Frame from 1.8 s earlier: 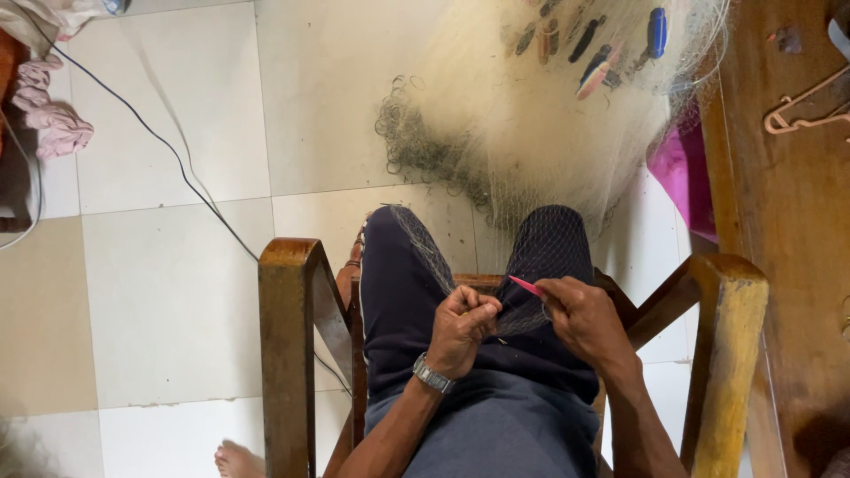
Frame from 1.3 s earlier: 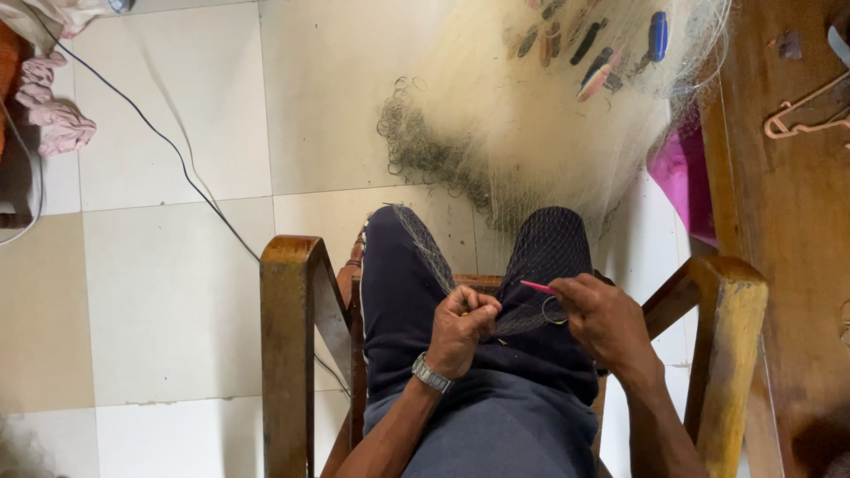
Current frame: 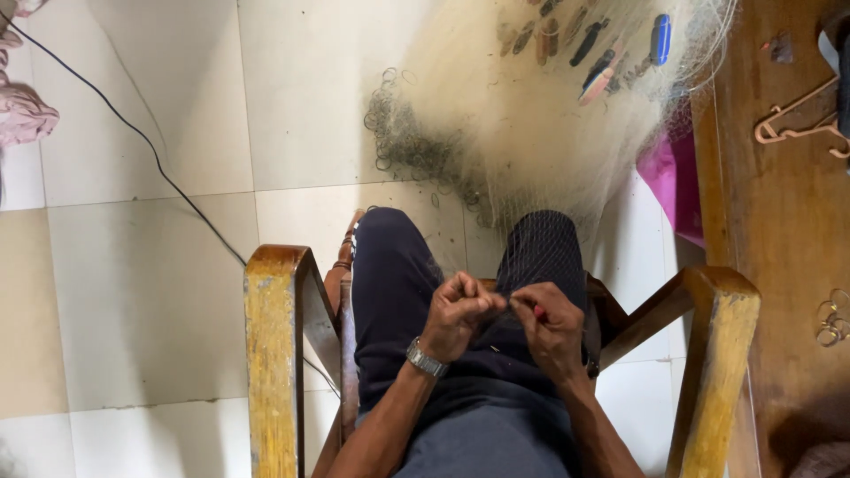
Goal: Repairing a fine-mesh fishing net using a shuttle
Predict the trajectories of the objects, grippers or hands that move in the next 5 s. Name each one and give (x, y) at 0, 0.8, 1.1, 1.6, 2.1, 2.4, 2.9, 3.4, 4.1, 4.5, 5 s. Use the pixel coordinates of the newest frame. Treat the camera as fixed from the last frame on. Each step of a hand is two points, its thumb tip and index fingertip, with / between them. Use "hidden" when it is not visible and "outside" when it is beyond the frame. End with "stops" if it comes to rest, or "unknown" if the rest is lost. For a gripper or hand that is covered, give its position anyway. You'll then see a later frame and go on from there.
pink netting shuttle: (539, 312) (554, 306) (542, 309) (525, 319) (599, 273) (630, 261) (575, 261) (559, 253) (530, 295) (575, 291) (571, 303)
left hand: (492, 301)/(471, 293) (502, 279)/(481, 271) (509, 283)/(482, 279) (513, 282)/(488, 279) (522, 277)/(493, 276) (512, 271)/(486, 272) (510, 268)/(487, 272) (503, 275)/(480, 275) (494, 291)/(468, 293) (491, 293)/(470, 294) (510, 304)/(489, 302)
right hand: (513, 299)/(512, 296) (527, 288)/(528, 286) (514, 289)/(515, 286) (513, 293)/(511, 292) (581, 274)/(566, 264) (633, 248)/(593, 252) (559, 261)/(543, 262) (543, 264)/(540, 271) (505, 320)/(490, 321) (503, 295)/(502, 295) (532, 291)/(531, 283)

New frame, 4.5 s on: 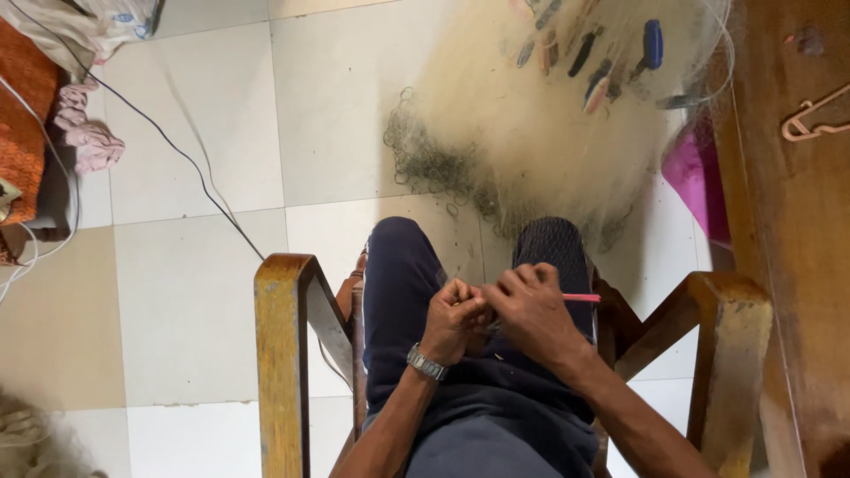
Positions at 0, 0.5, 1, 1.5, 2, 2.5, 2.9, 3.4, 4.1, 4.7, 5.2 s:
pink netting shuttle: (563, 296) (562, 308) (549, 301) (533, 287) (519, 294) (474, 288) (447, 401) (452, 418) (469, 396) (484, 382) (480, 397)
fine-mesh fishing net: (551, 127) (548, 123) (536, 117) (523, 115) (525, 115) (528, 115) (534, 124) (530, 131) (536, 131) (517, 131) (509, 136)
left hand: (486, 299)/(465, 300) (504, 310)/(484, 307) (512, 295)/(500, 286) (503, 298)/(492, 293) (492, 289)/(494, 285) (484, 291)/(483, 275) (474, 297)/(477, 278) (481, 318)/(454, 259) (488, 317)/(487, 320) (480, 307)/(502, 312) (478, 327)/(469, 319)
right hand: (492, 299)/(491, 299) (523, 296)/(522, 288) (520, 297)/(512, 297) (542, 289)/(529, 275) (540, 291)/(524, 290) (493, 281)/(475, 276) (460, 391)/(457, 391) (468, 408)/(462, 407) (484, 390)/(477, 388) (494, 382)/(492, 377) (491, 396)/(486, 388)

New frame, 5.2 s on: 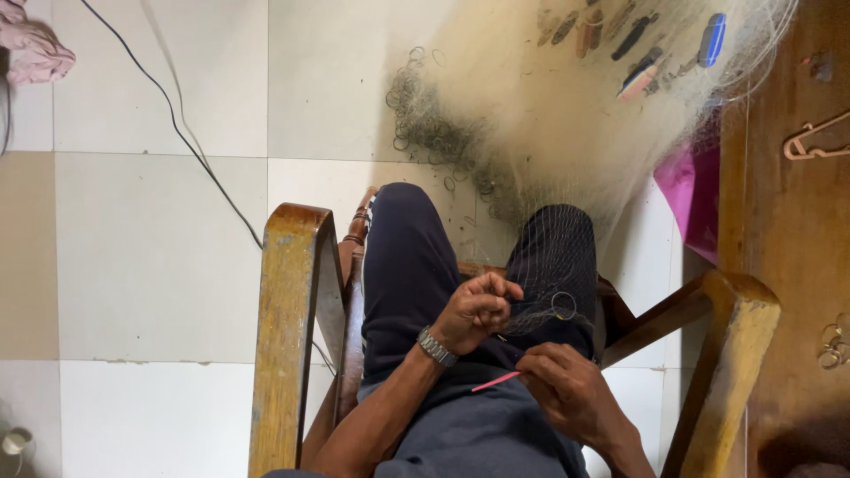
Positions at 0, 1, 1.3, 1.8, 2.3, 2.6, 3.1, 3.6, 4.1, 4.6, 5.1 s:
pink netting shuttle: (510, 376) (507, 384) (508, 385) (493, 403) (459, 412) (462, 412) (440, 402) (462, 362) (571, 296) (541, 282) (537, 270)
fine-mesh fishing net: (571, 109) (570, 108) (572, 109) (586, 112) (584, 112) (584, 112) (588, 114) (594, 116) (591, 112) (594, 111) (596, 106)
left hand: (505, 305)/(498, 297) (521, 306)/(519, 292) (523, 308)/(524, 306) (530, 317)/(536, 312) (533, 327)/(537, 319) (531, 324)/(535, 315) (538, 318)/(536, 309) (487, 307)/(495, 306) (528, 298)/(527, 298) (534, 291)/(530, 291) (533, 278)/(531, 280)
right hand: (521, 376)/(517, 368) (519, 381)/(514, 375) (522, 380)/(515, 376) (504, 397)/(502, 392) (470, 402)/(467, 398) (471, 406)/(469, 397) (458, 391)/(449, 384) (495, 353)/(473, 337) (569, 293)/(555, 285) (545, 288)/(553, 286) (537, 277)/(552, 273)

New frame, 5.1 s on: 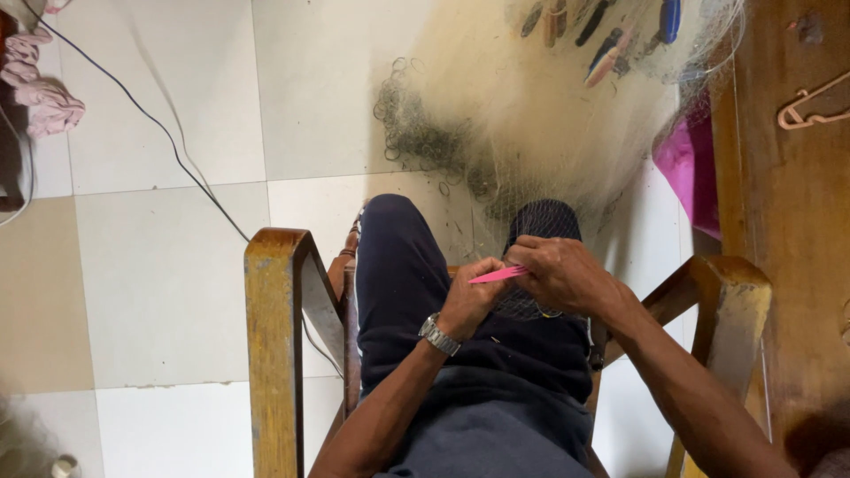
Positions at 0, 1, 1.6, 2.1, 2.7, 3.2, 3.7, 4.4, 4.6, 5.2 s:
pink netting shuttle: (513, 272) (545, 286) (535, 287) (534, 283) (519, 280) (513, 274) (495, 271) (513, 412) (523, 412) (512, 408)
fine-mesh fishing net: (552, 104) (552, 105) (535, 100) (532, 99) (529, 98) (531, 99) (533, 101) (541, 103) (539, 103) (520, 105)
left hand: (511, 280)/(510, 282) (510, 293)/(511, 290) (510, 289)/(509, 288) (512, 289)/(511, 288) (514, 289)/(514, 289) (512, 286)/(511, 286) (499, 298)/(512, 285) (504, 307)/(498, 308) (496, 305)/(495, 302) (483, 301)/(488, 296)
right hand: (513, 278)/(527, 273) (558, 285)/(551, 276) (548, 289)/(541, 280) (544, 285)/(537, 279) (527, 282)/(525, 275) (519, 276)/(520, 274) (491, 274)/(494, 269) (512, 414)/(503, 406) (517, 413)/(513, 410) (506, 411)/(505, 409)

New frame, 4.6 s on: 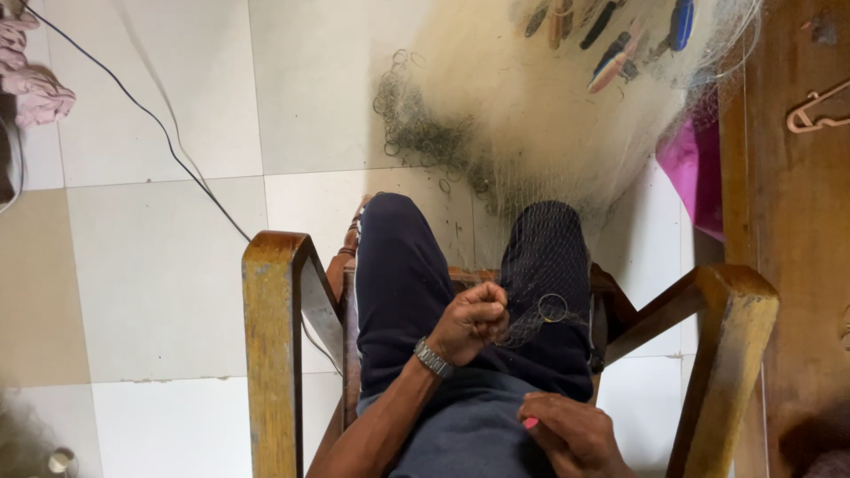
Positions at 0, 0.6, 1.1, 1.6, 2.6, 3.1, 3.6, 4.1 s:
pink netting shuttle: (531, 424) (520, 420) (519, 427) (403, 406) (529, 313) (529, 311) (519, 300) (523, 303)
fine-mesh fishing net: (552, 104) (533, 106) (532, 108) (532, 107) (546, 108) stops
right hand: (526, 425)/(521, 421) (515, 423)/(513, 420) (507, 429)/(506, 424) (413, 401)/(409, 398) (537, 318)/(532, 306) (537, 313)/(531, 308) (522, 308)/(529, 291) (521, 297)/(521, 294)

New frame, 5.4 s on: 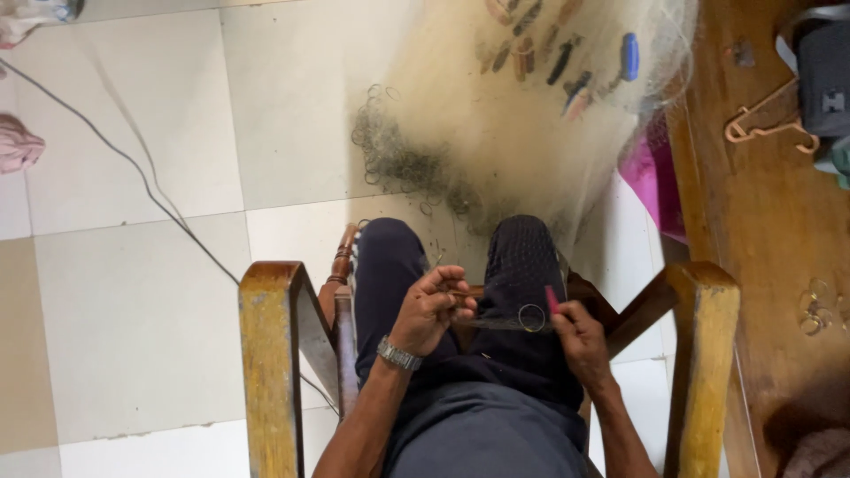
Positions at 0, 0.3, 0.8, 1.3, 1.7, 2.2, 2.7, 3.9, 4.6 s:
pink netting shuttle: (554, 308) (583, 317) (523, 307) (519, 306) (517, 310) (552, 312) (520, 302) (508, 332) (513, 326)
fine-mesh fishing net: (526, 130) (528, 124) (539, 121) (566, 125) (558, 129) (553, 121) (528, 125) (535, 136) (536, 125)
metal ring: (531, 317) (523, 312) (478, 324) (480, 325) (482, 325) (512, 331) hidden (490, 341) (490, 340)
left hand: (458, 301)/(462, 272) (450, 287)/(457, 261) (407, 288)/(397, 249) (399, 249)/(421, 199) (380, 313)/(381, 280) (422, 320)/(426, 315) (402, 332)/(400, 341) (388, 331)/(394, 315) (426, 333)/(422, 335)
right hand: (555, 316)/(551, 318) (579, 308)/(573, 312) (525, 313)/(522, 322) (522, 311)/(517, 316) (520, 318)/(516, 322) (555, 317)/(549, 327) (523, 311)/(519, 318) (510, 323)/(508, 333) (517, 320)/(516, 327)

